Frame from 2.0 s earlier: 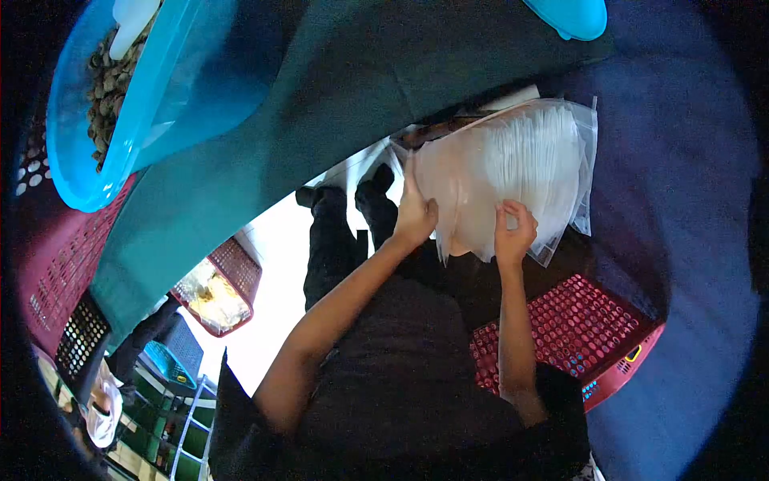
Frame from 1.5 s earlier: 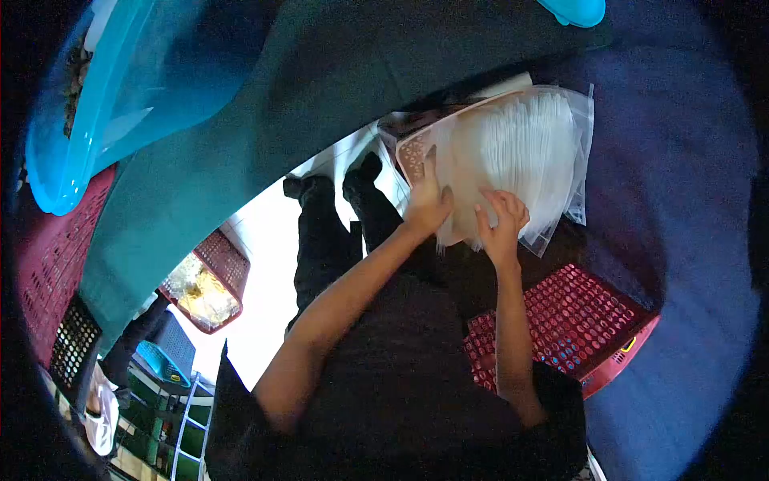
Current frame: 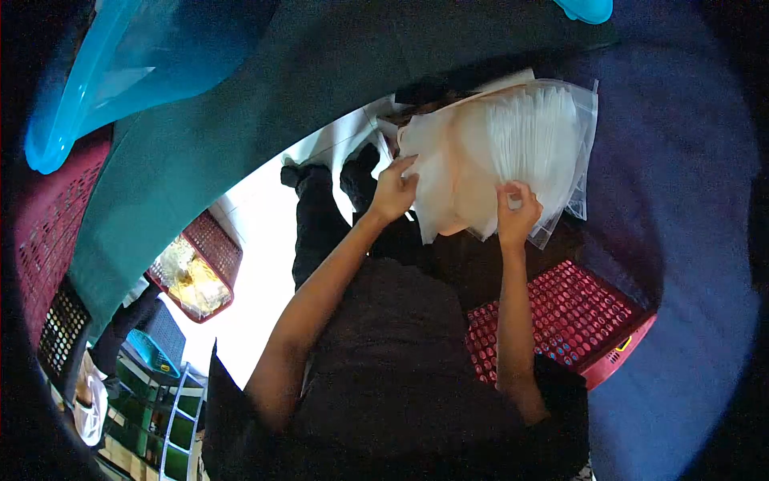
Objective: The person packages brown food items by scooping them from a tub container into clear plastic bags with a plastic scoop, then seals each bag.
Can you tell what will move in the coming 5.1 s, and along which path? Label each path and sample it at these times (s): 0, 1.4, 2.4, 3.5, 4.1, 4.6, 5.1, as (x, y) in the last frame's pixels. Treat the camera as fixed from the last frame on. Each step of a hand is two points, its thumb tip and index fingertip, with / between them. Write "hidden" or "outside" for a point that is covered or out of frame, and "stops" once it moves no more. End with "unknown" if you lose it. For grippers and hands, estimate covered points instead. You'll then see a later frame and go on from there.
single clear plastic zip bag: hidden hidden (487, 159) (491, 190) (587, 56) outside outside
small stack of clear plastic bags: (442, 174) (438, 172) (404, 160) (471, 197) (336, 202) (294, 278) (483, 225)
left hand: (414, 176)/(415, 156) (408, 177)/(409, 147) (377, 182)/(383, 163) (419, 248)/(411, 178) (275, 289)/(266, 256) (196, 368)/(152, 311) (418, 253)/(388, 139)
right hand: (500, 189)/(506, 186) (503, 187)/(510, 180) (521, 186)/(524, 181) (557, 243)/(574, 228) (643, 112)/(626, 94) (623, 110)/(558, 58) (509, 302)/(565, 182)

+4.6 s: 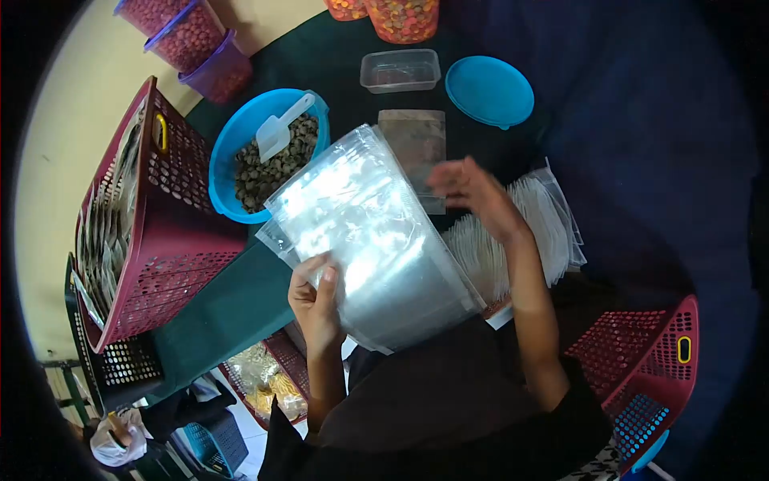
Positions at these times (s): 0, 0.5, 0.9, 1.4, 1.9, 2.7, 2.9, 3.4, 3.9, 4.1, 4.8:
single clear plastic zip bag: (413, 156) (413, 156) (413, 156) (413, 156) (413, 156) (413, 156) (413, 156) (413, 156) (413, 156) (406, 163) (218, 343)
small stack of clear plastic bags: (368, 239) (441, 246) (639, 246) (571, 243) (562, 231) (549, 217) (544, 217) hidden hidden hidden hidden
left hand: (331, 269)/(321, 253) (414, 258)/(400, 225) (455, 244)/(453, 222) (518, 267)/(525, 246) (509, 263)/(517, 237) (516, 264)/(521, 240) (513, 266)/(519, 240) (417, 271)/(415, 257) (380, 288)/(380, 273) (351, 307)/(351, 290) (255, 401)/(185, 336)
right hand: (459, 175)/(440, 173) (468, 279)/(484, 219) (644, 269)/(681, 231) (572, 258)/(561, 214) (573, 241)/(567, 216) (527, 234)/(536, 201) (520, 225)/(529, 191) (521, 234)/(522, 211) (430, 219)/(425, 192) (418, 224)/(410, 201) (227, 371)/(237, 369)

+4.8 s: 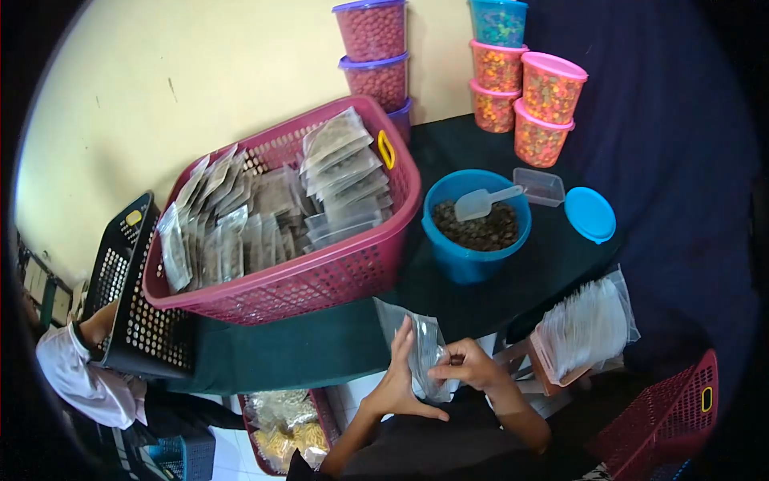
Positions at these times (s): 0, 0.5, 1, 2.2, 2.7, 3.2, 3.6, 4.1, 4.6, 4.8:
translucent white plastic scoop: (483, 202) (483, 202) (483, 202) (481, 204) (510, 227) (473, 283) (460, 297) (437, 303) (395, 330) (387, 334)
single clear plastic zip bag: (417, 349) (394, 356) (426, 306) (451, 289) (450, 287) (439, 292) (442, 296) (428, 301) (390, 323) (385, 327)
left hand: (448, 407)/(411, 329) (380, 353)/(376, 366) (445, 330)/(409, 311) (488, 291)/(429, 262) (484, 299)/(449, 247) (507, 262)/(514, 229) (526, 274)/(516, 225) (376, 322)/(355, 319) (330, 313)/(327, 322) (325, 323)/(316, 331)
right hand: (431, 374)/(436, 375) (395, 368)/(415, 367) (445, 301)/(442, 288) (504, 201)/(502, 191) (539, 207)/(527, 194) (516, 258)/(495, 255) (509, 268)/(478, 278) (475, 271)/(451, 282) (436, 305)/(412, 312) (427, 313)/(405, 317)

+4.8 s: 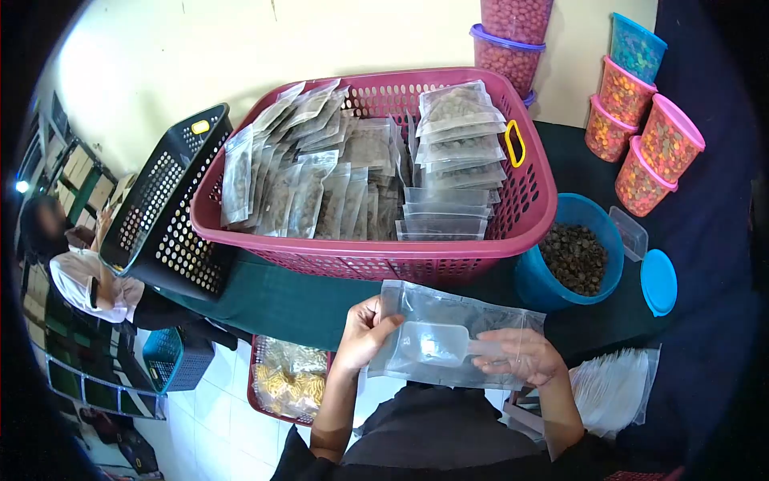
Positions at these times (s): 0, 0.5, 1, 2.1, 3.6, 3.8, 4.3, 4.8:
translucent white plastic scoop: (453, 345) (446, 344) (464, 348) (589, 344) (537, 332) (535, 315) (519, 307) (547, 310)
single clear plastic zip bag: (454, 337) (447, 335) (469, 342) (548, 359) (505, 335) (504, 320) (511, 316) (508, 314)
left hand: (399, 319)/(386, 325) (372, 312)/(394, 324) (399, 348)/(451, 291) (463, 390)/(490, 355) (468, 323)/(470, 305) (476, 327)/(466, 305) (517, 367)/(492, 281) (518, 349)/(490, 279)
right hand: (510, 344)/(482, 338) (504, 341)/(475, 335) (511, 331)/(483, 337) (614, 331)/(607, 333) (553, 338)/(553, 329) (540, 320)/(544, 310) (522, 314)/(526, 304) (557, 324)/(557, 312)

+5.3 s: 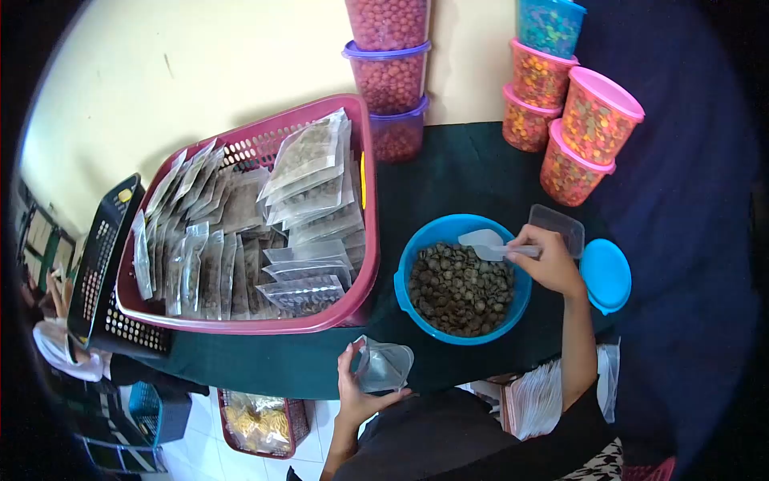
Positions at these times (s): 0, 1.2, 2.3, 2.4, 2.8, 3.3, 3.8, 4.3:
translucent white plastic scoop: (494, 247) (434, 263) (461, 290) (463, 289) (480, 307) (465, 354) (440, 351) (478, 282)
single clear plastic zip bag: (382, 366) (435, 357) (415, 353) stops
left hand: (407, 392)/(350, 345) (442, 385)/(421, 331) (431, 386)/(392, 318) (430, 387)/(395, 315) (429, 389)/(403, 313) (425, 396)/(404, 314) (425, 391)/(403, 314) (426, 389)/(403, 310)
right hand: (514, 255)/(519, 250) (450, 260)/(445, 254) (464, 275)/(480, 290) (466, 274)/(484, 291) (490, 296)/(502, 315) (476, 341)/(493, 353) (447, 331)/(459, 320) (436, 310)/(442, 285)

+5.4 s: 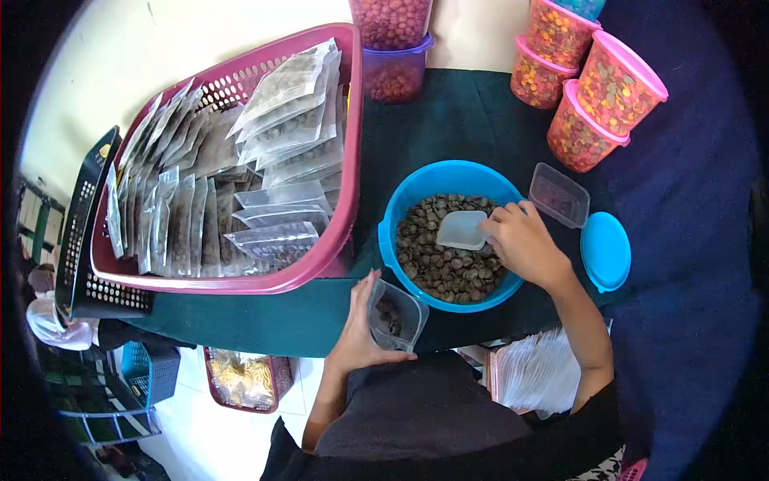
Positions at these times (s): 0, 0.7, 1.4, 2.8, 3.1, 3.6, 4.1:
translucent white plastic scoop: (475, 230) (494, 262) (471, 275) (453, 243) (443, 257) (427, 296) (408, 302)
single clear plastic zip bag: (395, 317) (386, 315) (383, 312) (371, 311) (381, 311) stops
left hand: (413, 357)/(371, 272) (413, 355)/(356, 282) (400, 352)/(361, 272) (385, 353)/(368, 290) (396, 340)/(375, 304) (403, 340)/(378, 314) (398, 345)/(374, 317)
right hand: (498, 241)/(487, 225) (495, 250)/(503, 244) (482, 290)/(483, 281) (477, 262)/(473, 249) (481, 266)/(472, 258) (472, 294)/(458, 290) (443, 312)/(441, 303)

